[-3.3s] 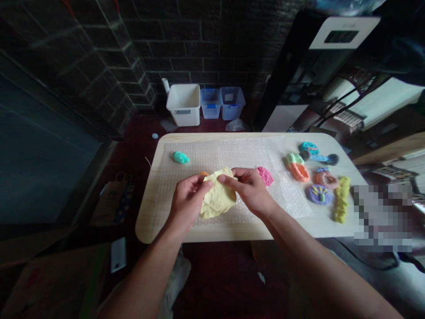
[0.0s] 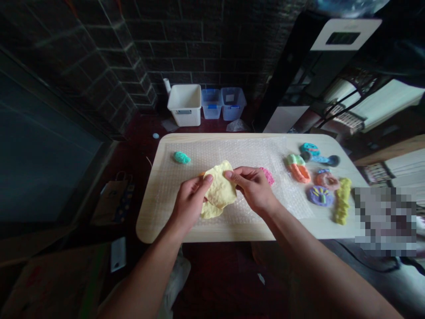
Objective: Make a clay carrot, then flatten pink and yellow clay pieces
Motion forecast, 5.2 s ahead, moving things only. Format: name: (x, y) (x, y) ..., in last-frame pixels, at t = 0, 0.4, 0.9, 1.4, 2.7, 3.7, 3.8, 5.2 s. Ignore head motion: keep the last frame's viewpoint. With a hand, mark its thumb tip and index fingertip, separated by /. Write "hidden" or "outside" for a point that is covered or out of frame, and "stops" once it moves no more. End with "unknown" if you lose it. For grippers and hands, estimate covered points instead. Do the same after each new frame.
right hand: (226, 173)/(226, 180) (223, 177)/(223, 180) (219, 181)/(221, 184) (219, 184)/(220, 184) (220, 183)/(220, 185) (217, 187)/(222, 191) (217, 187)/(222, 190) (221, 181)/(224, 183)

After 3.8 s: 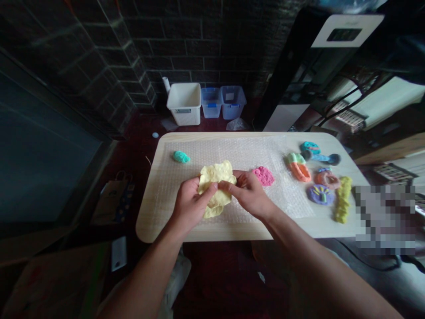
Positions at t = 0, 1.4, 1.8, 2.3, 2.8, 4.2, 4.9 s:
flattened yellow clay piece: (216, 182) (216, 180) (212, 182) (214, 199) (216, 197) stops
left hand: (222, 185)/(220, 185) (217, 182)/(216, 175) (217, 183)/(216, 181) (215, 181)/(211, 175) (219, 184)/(209, 173) (221, 186)/(216, 177) (219, 183)/(216, 182)
right hand: (216, 186)/(221, 189) (220, 180)/(223, 182) (218, 182)/(221, 183) (215, 191)/(218, 192) (216, 186)/(219, 189) (218, 180)/(220, 186) (220, 180)/(220, 179)

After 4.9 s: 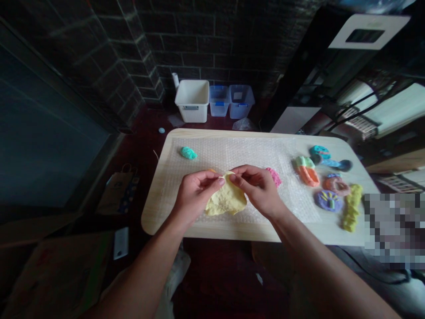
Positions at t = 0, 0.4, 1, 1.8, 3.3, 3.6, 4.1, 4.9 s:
left hand: (227, 181)/(224, 180) (226, 180)/(224, 176) (229, 182)/(226, 179) (233, 188)/(227, 176) (231, 183)/(229, 180) stops
right hand: (229, 178)/(229, 178) (225, 183)/(223, 180) (223, 188)/(223, 185) (227, 181)/(228, 188) (228, 180)/(227, 181) (226, 181)/(225, 181) (227, 181)/(225, 176) (232, 191)/(235, 195)

